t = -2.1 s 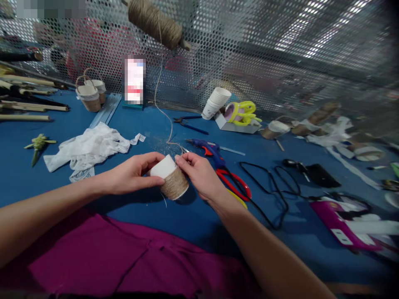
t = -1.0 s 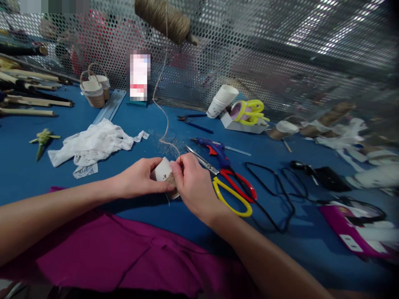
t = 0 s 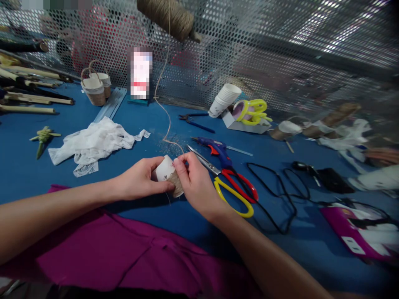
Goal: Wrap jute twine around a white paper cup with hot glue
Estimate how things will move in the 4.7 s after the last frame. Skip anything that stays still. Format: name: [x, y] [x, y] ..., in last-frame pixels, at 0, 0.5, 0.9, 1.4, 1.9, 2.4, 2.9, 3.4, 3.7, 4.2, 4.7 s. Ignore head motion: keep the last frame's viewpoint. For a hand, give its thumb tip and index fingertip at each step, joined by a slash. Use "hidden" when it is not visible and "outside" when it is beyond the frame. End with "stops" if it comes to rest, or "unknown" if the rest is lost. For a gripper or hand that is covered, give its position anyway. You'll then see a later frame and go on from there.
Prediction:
white paper cup partly wrapped in twine: [170, 175] [168, 176] [168, 175] [165, 175] [170, 172] [170, 172] [170, 169] [174, 168] [173, 167] [171, 165] [169, 164]
blue hot glue gun: [217, 149] [217, 149] [217, 149] [217, 149] [217, 149] [217, 149] [217, 149] [215, 146] [222, 136] [223, 159] hidden
magenta cloth: [132, 256] [132, 256] [132, 256] [132, 256] [133, 257] [148, 251] [146, 246] stops
left hand: [176, 188]/[172, 178] [166, 152]/[162, 161] [167, 153]/[161, 165] [168, 177]/[166, 176] [170, 173]/[170, 169] [170, 173]/[170, 169] [170, 171]/[171, 167] [172, 173]/[174, 169] [169, 172]/[171, 170] [168, 168]/[168, 168] [168, 167]/[172, 163]
right hand: [176, 160]/[177, 166] [174, 161]/[176, 167] [177, 159]/[178, 166] [168, 165]/[171, 170] [225, 292]/[222, 278] [232, 214]/[234, 220] [206, 159]/[210, 156] [219, 154]/[218, 156] [222, 151]/[223, 143] [204, 171]/[207, 180] unknown

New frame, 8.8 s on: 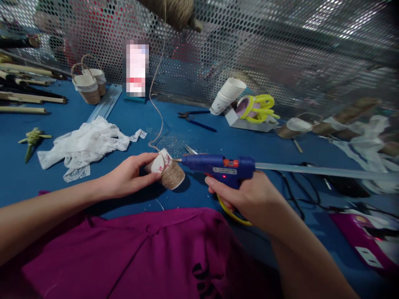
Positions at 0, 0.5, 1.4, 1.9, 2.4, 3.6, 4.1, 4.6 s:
blue hot glue gun: [224, 169] [225, 168] [224, 174] [217, 183] [225, 171] [231, 141] [227, 152] [227, 152]
magenta cloth: [140, 253] [140, 253] [140, 253] [140, 253] [140, 253] [140, 253] [140, 253] [131, 262]
right hand: [206, 182]/[215, 196] [204, 178]/[214, 194] [209, 187]/[207, 191] [201, 192]/[207, 208] [215, 185]/[205, 185] [220, 146]/[224, 153] [218, 159]/[225, 163] [202, 244]/[199, 245]

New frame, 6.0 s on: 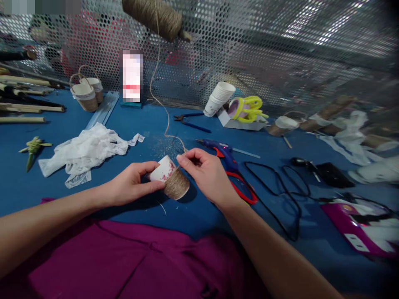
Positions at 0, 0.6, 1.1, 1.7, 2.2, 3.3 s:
white paper cup partly wrapped in twine: [171, 179] [172, 178] [171, 177] [160, 179] [165, 180] [164, 179]
jute twine strand: [168, 117] [166, 116] [164, 114] [159, 116] [165, 115] [161, 115]
right hand: [177, 156]/[180, 163] [176, 157]/[181, 166] [176, 156]/[176, 166] [166, 170]/[169, 175] [171, 164]/[172, 169] [168, 167]/[174, 168]

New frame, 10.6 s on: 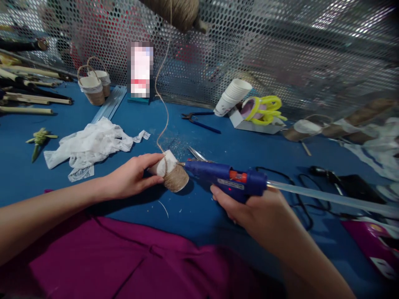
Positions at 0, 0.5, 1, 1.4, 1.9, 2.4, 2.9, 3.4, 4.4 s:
white paper cup partly wrapped in twine: [173, 172] [173, 172] [172, 172] [173, 172] [173, 172] [172, 172] [172, 172] [172, 172] [176, 188]
blue hot glue gun: hidden [232, 183] [232, 180] [231, 177] [230, 178] [228, 179] [239, 144] [214, 144] [211, 143]
left hand: [165, 178]/[170, 166] [165, 179]/[170, 166] [164, 179]/[170, 167] [165, 179]/[170, 167] [165, 179]/[169, 165] [164, 179]/[170, 166] [164, 177]/[169, 164] [164, 177]/[170, 162] [169, 192]/[178, 178]

